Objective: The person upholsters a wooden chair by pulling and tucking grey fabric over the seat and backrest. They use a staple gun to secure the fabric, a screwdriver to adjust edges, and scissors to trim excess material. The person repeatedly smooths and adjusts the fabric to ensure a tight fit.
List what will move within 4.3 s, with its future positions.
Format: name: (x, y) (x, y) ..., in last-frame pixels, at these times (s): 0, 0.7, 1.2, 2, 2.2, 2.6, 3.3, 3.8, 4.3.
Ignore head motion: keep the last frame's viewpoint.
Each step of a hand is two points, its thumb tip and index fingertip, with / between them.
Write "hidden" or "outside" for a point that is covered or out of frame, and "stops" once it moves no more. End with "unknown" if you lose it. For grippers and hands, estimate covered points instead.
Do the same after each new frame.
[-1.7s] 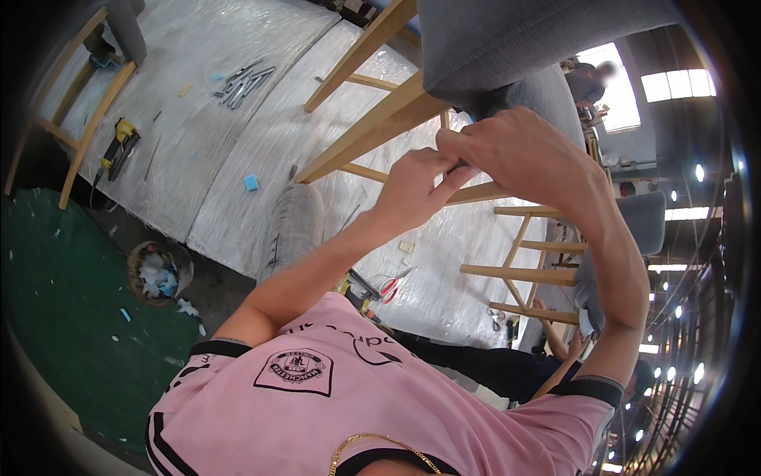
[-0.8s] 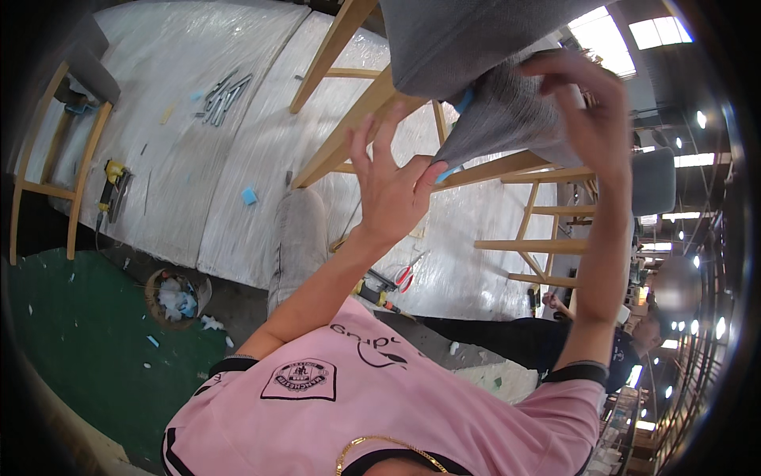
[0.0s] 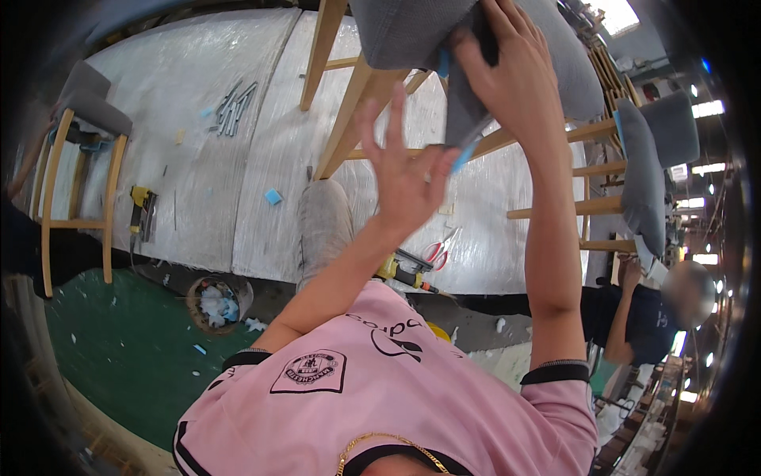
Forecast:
wooden chair with grey upholstery: (440, 65) (444, 64) (432, 55) (444, 61) (458, 55) (478, 71) (473, 76) (451, 62) (459, 52)
left hand: (453, 149)/(439, 152) (537, 162)/(522, 167) (442, 148)/(430, 151) (399, 123)/(392, 128) (403, 126)/(391, 130) (396, 124)/(389, 120) (389, 128)/(384, 124) (420, 131)/(412, 129) (469, 144)/(457, 126)
right hand: (474, 33)/(497, 4) (476, 51)/(491, 43) (443, 55)/outside outside (590, 44)/(587, 41) outside (535, 22)/(537, 14) (503, 30)/(505, 11) (493, 22)/(499, 12)

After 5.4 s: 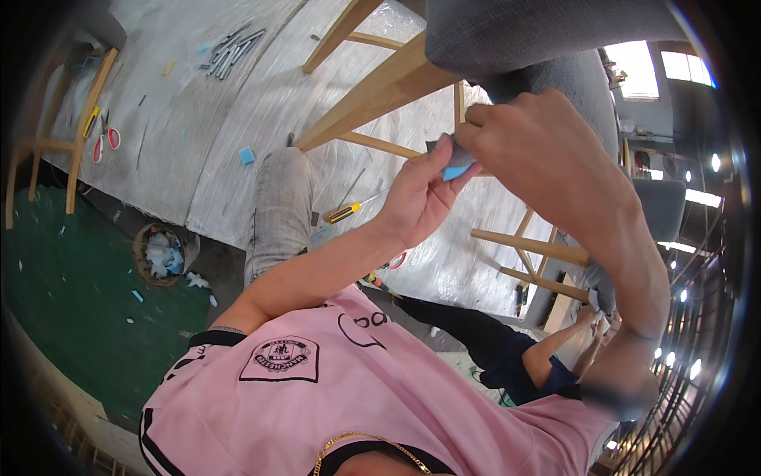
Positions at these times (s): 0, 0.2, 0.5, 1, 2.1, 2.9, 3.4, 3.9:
wooden chair with grey upholstery: (493, 77) (496, 71) (499, 76) (495, 88) (487, 90) (500, 93) stops
left hand: (433, 138)/(464, 139) (435, 140)/(457, 141) (459, 173)/(454, 154) (452, 150)/(430, 147) (429, 136)/(423, 124) (509, 128)/outside (501, 109)/outside (498, 108)/outside
right hand: (493, 153)/(489, 140) (484, 152)/(470, 135) (477, 155)/(462, 136) (486, 148)/(484, 133) (456, 132)/(423, 115) (440, 137)/(432, 114) (403, 136)/(411, 108) (413, 129)/(419, 104)

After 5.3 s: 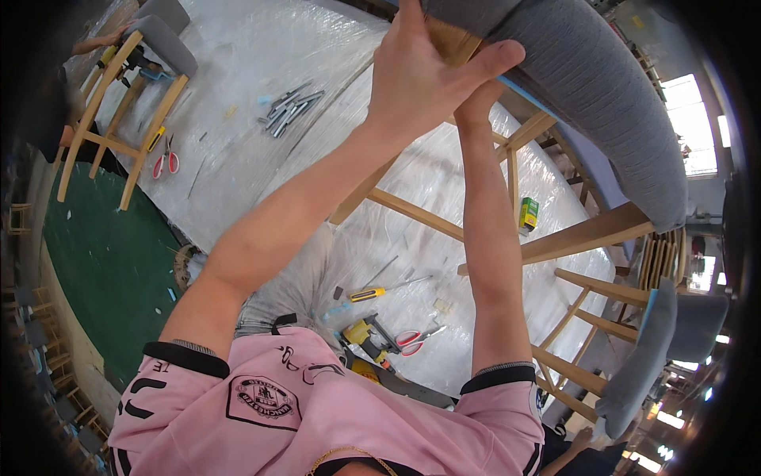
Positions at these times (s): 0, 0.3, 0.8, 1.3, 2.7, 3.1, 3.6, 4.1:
wooden chair with grey upholstery: (523, 101) (525, 78) (539, 65) (547, 102) (534, 126) (536, 148) (537, 153) (539, 153)
yellow and black staple gun: (369, 339) (369, 339) (369, 339) (369, 339) (369, 339) (384, 347) (485, 332) (497, 317)
left hand: (511, 38)/outside (509, 13)/outside (505, 8)/outside (530, 99)/(448, 9) (465, 93)/(444, 38) (484, 91)/(465, 35) (490, 118)/(477, 58) (488, 129)/(474, 66)
right hand: (469, 42)/(463, 28) (479, 29)/(477, 15) (476, 17)/(476, 3) (455, 69)/(475, 46) (355, 345)/(346, 344) (388, 344)/(382, 336) (440, 283)/(480, 270) (458, 240)/(481, 233)

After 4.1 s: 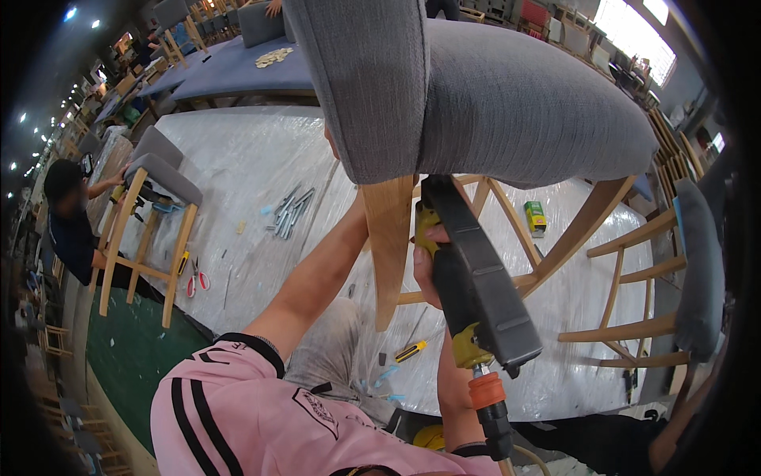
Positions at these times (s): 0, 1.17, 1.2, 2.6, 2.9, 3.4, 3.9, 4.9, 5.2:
wooden chair with grey upholstery: (458, 143) (454, 146) (454, 146) (454, 173) (460, 175) (471, 195) (468, 198) (468, 171) (478, 177)
yellow and black staple gun: (466, 280) (470, 304) (473, 319) (421, 392) stops
small white padding piece: hidden hidden hidden hidden hidden hidden (512, 268) (484, 231) (459, 190)
left hand: (418, 151)/(383, 110) (346, 150)/(302, 109) (327, 156)/(288, 114) (386, 197)/(274, 136) (414, 202)/(302, 129) (409, 222)/(301, 153) (396, 193)/(297, 139) (451, 190)/(458, 186) (461, 187)/(461, 172)
right hand: (419, 241)/(428, 224) (422, 294)/(446, 264) (424, 306)/(451, 278) (542, 191)/(555, 179) (571, 147)/(586, 140) (579, 177)/(594, 169) (511, 283)/(509, 257) (487, 244)/(489, 229) (444, 193)/(447, 182)

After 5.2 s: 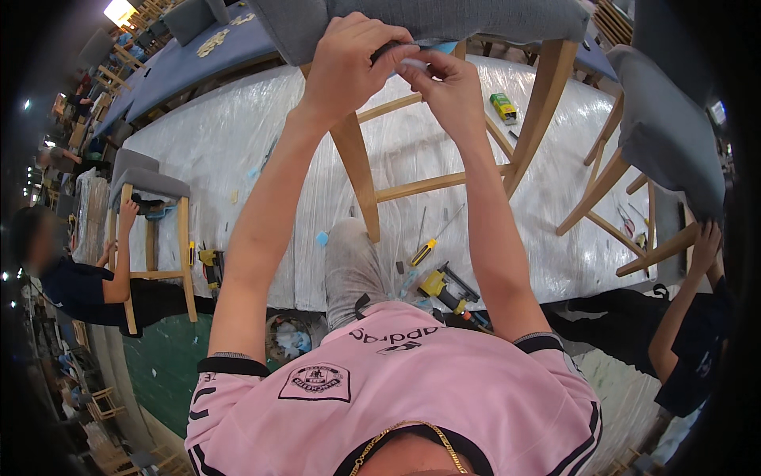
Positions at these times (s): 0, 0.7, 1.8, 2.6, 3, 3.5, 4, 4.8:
wooden chair with grey upholstery: (422, 48) (415, 85) (407, 39) (389, 45) (401, 46) (400, 57) (410, 66) (416, 64)
yellow-handled screwdriver: (434, 239) (434, 239) (466, 125) (476, 72) (472, 61) (469, 52) (479, 69) (461, 121)
left hand: (410, 55)/(406, 45) (383, 47)/(383, 40) (407, 45)/(402, 35) (415, 84)/(414, 60) (374, 49)/(268, 21) (379, 58)/(276, 29) (384, 70)/(274, 40) (409, 96)/(288, 46)
right hand: (399, 68)/(401, 62) (506, 182)/(498, 189) (465, 132)/(464, 140) (472, 76)/(486, 97) (467, 66)/(483, 91) (473, 59)/(497, 83) (485, 74)/(513, 106) (477, 121)/(497, 155)

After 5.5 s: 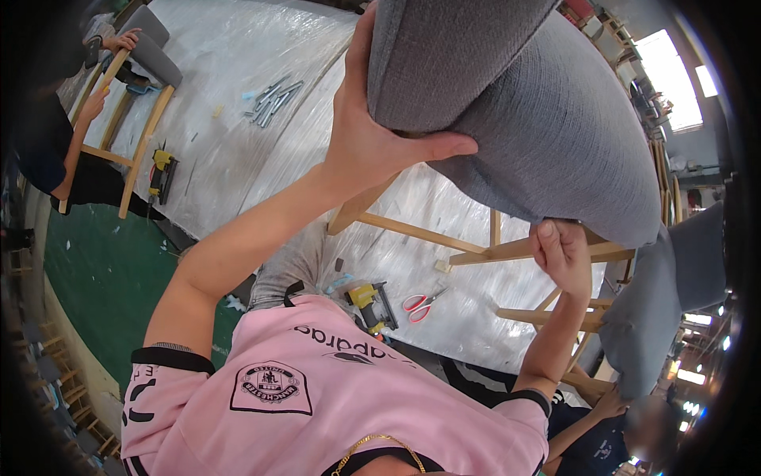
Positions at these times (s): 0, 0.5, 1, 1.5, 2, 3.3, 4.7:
wooden chair with grey upholstery: (493, 155) (497, 143) (492, 141) (495, 131) (491, 102) (487, 35) (508, 119)
yellow-handled screwdriver: (548, 228) (528, 212) (510, 204) (510, 199) (504, 190) outside (529, 321)
left hand: (451, 156)/(370, 35) (460, 137)/(378, 13) (465, 128)/(382, 5) (469, 117)/(383, 0) (468, 39)/outside (456, 10)/outside (511, 73)/outside
right hand: (539, 222)/(540, 255) (527, 200)/(519, 230) (513, 193)/(503, 224) (512, 183)/(501, 215) (497, 181)/(488, 207) outside (529, 325)/(533, 309)

